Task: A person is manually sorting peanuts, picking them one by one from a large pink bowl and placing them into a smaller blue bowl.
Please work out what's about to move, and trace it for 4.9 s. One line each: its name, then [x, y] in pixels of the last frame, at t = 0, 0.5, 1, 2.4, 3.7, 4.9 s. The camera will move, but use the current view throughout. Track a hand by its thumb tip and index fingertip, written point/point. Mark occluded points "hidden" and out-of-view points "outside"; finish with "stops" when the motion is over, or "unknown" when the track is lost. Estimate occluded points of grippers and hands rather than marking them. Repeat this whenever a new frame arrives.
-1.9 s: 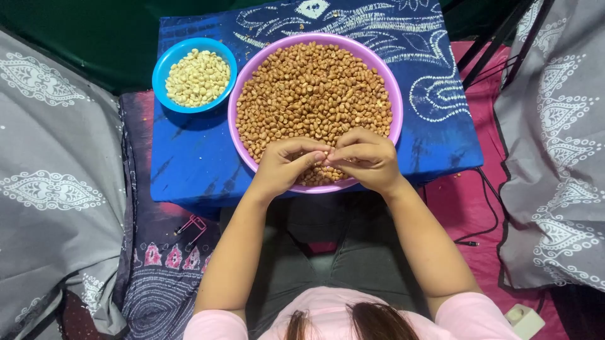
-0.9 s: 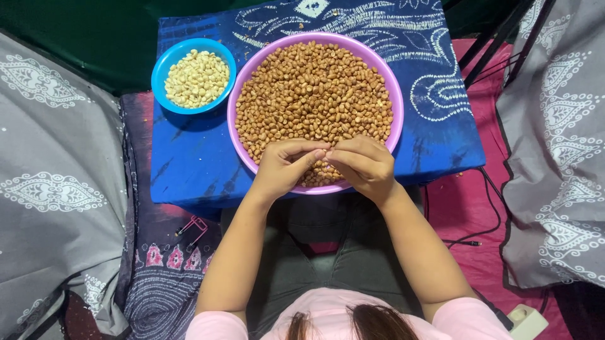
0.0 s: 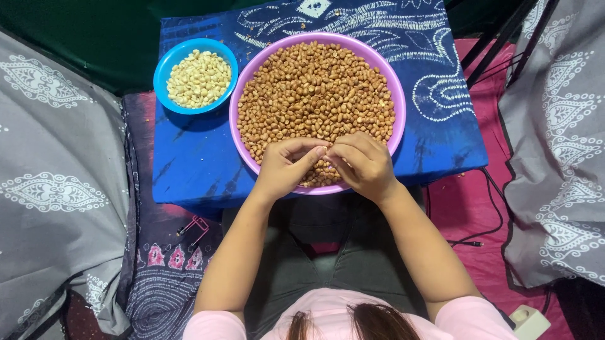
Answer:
right hand: [328, 152]/[330, 152] [328, 153]/[330, 156] [326, 156]/[340, 160] [331, 144]/[330, 150] [329, 151]/[338, 150] [332, 144]/[336, 146]

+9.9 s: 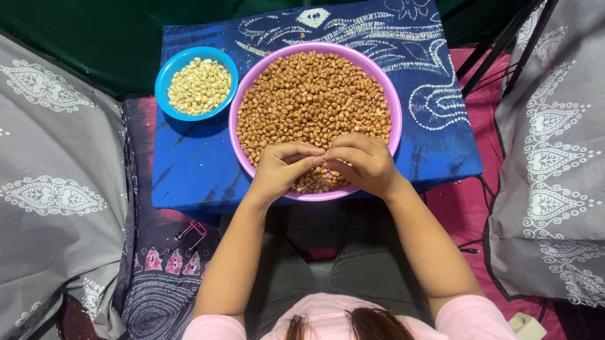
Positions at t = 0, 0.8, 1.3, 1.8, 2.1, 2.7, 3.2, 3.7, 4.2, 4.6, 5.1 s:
right hand: [325, 157]/[328, 156] [330, 156]/[330, 157] [330, 159]/[340, 160] [328, 155]/[328, 151] [328, 155]/[328, 151] [330, 157]/[329, 159] stops

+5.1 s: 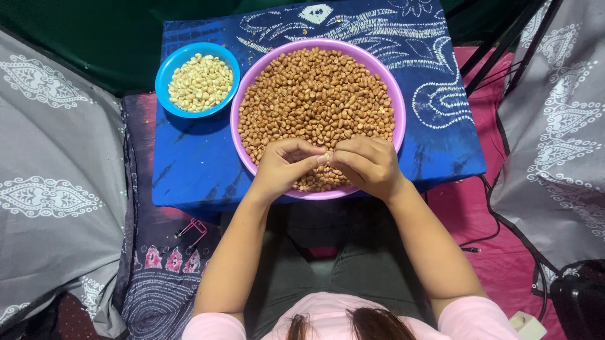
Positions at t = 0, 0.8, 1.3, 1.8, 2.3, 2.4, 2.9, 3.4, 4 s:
left hand: [325, 162]/[325, 151] [318, 151]/[321, 139] [320, 151]/[321, 143] [323, 153]/[324, 149] [322, 154]/[322, 140] [324, 155]/[326, 146] stops
right hand: [334, 157]/[333, 157] [334, 154]/[340, 156] [332, 152]/[333, 150] [331, 153]/[330, 153] [336, 151]/[338, 150] [340, 146]/[334, 148] [334, 148]/[343, 154] [331, 151]/[331, 151] [328, 150]/[329, 147]

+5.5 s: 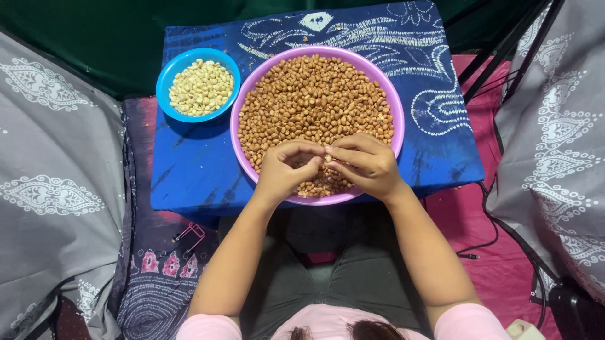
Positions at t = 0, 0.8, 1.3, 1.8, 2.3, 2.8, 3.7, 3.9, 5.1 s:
right hand: [329, 158]/[328, 151] [329, 158]/[327, 155] [331, 155]/[332, 154] [331, 160]/[333, 160] [328, 163]/[332, 164] [332, 162]/[334, 167] [331, 161]/[333, 165] [330, 162]/[331, 165] [327, 159]/[329, 161]

